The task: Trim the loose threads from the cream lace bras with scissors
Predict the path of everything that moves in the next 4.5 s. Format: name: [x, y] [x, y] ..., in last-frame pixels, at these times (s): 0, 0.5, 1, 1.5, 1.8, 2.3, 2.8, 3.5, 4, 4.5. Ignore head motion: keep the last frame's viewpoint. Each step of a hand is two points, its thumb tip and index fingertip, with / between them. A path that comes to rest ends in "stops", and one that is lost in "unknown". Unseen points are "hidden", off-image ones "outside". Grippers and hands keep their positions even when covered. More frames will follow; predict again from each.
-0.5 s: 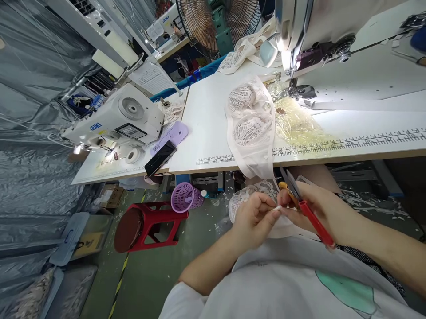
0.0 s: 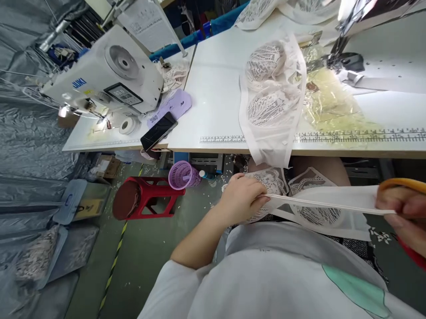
red and orange scissors: [407, 213] [353, 217] [317, 214] [339, 228] [351, 240] [398, 205] outside [387, 220] [380, 223] [392, 199]
cream lace bra: [293, 200] [297, 208] [270, 214] [280, 217] [297, 222] [340, 243] [330, 235] [310, 219] [312, 218] [314, 223]
left hand: [267, 198]/[263, 199] [289, 217]/[280, 213] [253, 200]/[255, 202] [260, 199]/[256, 200] [294, 205]/[292, 180] [348, 220]/[352, 178] [344, 213]/[341, 221] [310, 194]/[316, 193] [323, 201]/[322, 202] [329, 204]/[318, 215]
right hand: [384, 217]/[399, 219] [326, 220]/[317, 213] [309, 217]/[327, 217] [313, 226]/[326, 231] [324, 239]/[339, 243] [334, 213]/[355, 216] [348, 209]/[378, 220] [369, 236]/[401, 231] [392, 252]/[398, 238] [335, 202]/[345, 199]

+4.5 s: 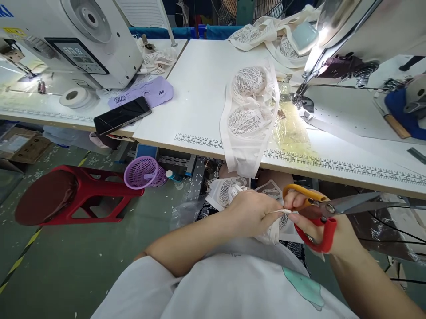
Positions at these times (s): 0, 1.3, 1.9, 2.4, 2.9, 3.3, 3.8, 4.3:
red and orange scissors: [325, 211] [281, 208] hidden hidden [300, 236] [328, 232] [330, 243] [318, 235]
cream lace bra: [272, 230] [250, 207] [235, 224] [231, 218] [238, 215] [244, 217] [245, 224] [277, 225]
left hand: [284, 214]/[275, 224] [247, 184]/[246, 189] [220, 191]/[220, 194] [214, 190]/[214, 194] [206, 181]/[204, 185] [208, 178]/[200, 181] [213, 182]/[204, 183] [286, 210]/[278, 218]
right hand: [289, 212]/[296, 210] [260, 215]/[268, 200] unknown

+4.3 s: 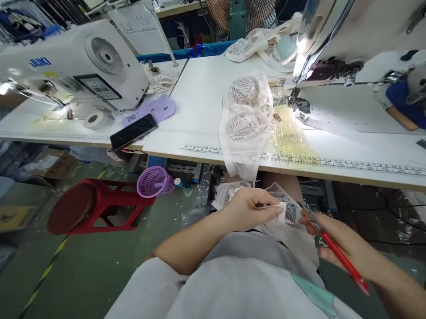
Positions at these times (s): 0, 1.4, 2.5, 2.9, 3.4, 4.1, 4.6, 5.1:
red and orange scissors: [325, 237] [311, 229] [309, 230] [314, 223] [323, 232] [336, 245] [381, 272] [266, 231]
cream lace bra: [276, 226] [284, 232] [280, 230] [275, 227] [252, 218] [233, 212] [224, 216] [231, 220]
left hand: [284, 211]/[278, 219] [291, 207]/[278, 217] [289, 206]/[275, 213] [285, 202]/[272, 212] [253, 191]/[250, 192] [208, 185]/[203, 184] [196, 185]/[192, 185] [231, 203]/[227, 208]
right hand: [319, 249]/[312, 239] [314, 248]/[308, 242] [302, 239]/[308, 243] [302, 229]/[308, 238] unknown

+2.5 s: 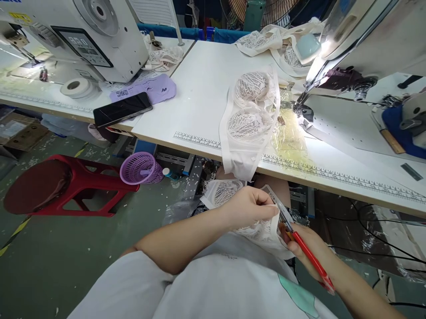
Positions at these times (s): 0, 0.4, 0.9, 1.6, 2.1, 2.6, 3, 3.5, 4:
red and orange scissors: [296, 236] [301, 230] [308, 239] [318, 252] [360, 283] [253, 233] [230, 227] [360, 230] hidden
cream lace bra: [265, 232] [261, 229] [240, 218] [220, 210] [212, 214] [217, 218] [204, 216] [233, 219] [256, 209]
left hand: [282, 212]/[268, 217] [279, 207]/[264, 216] [249, 193]/[245, 193] [203, 180]/[196, 179] [189, 179]/[184, 179] [224, 203]/[219, 207] [196, 191]/[191, 196] [142, 182]/[156, 178] [242, 143]/[248, 128]
right hand: [290, 245]/[292, 248] [290, 234]/[293, 243] unknown

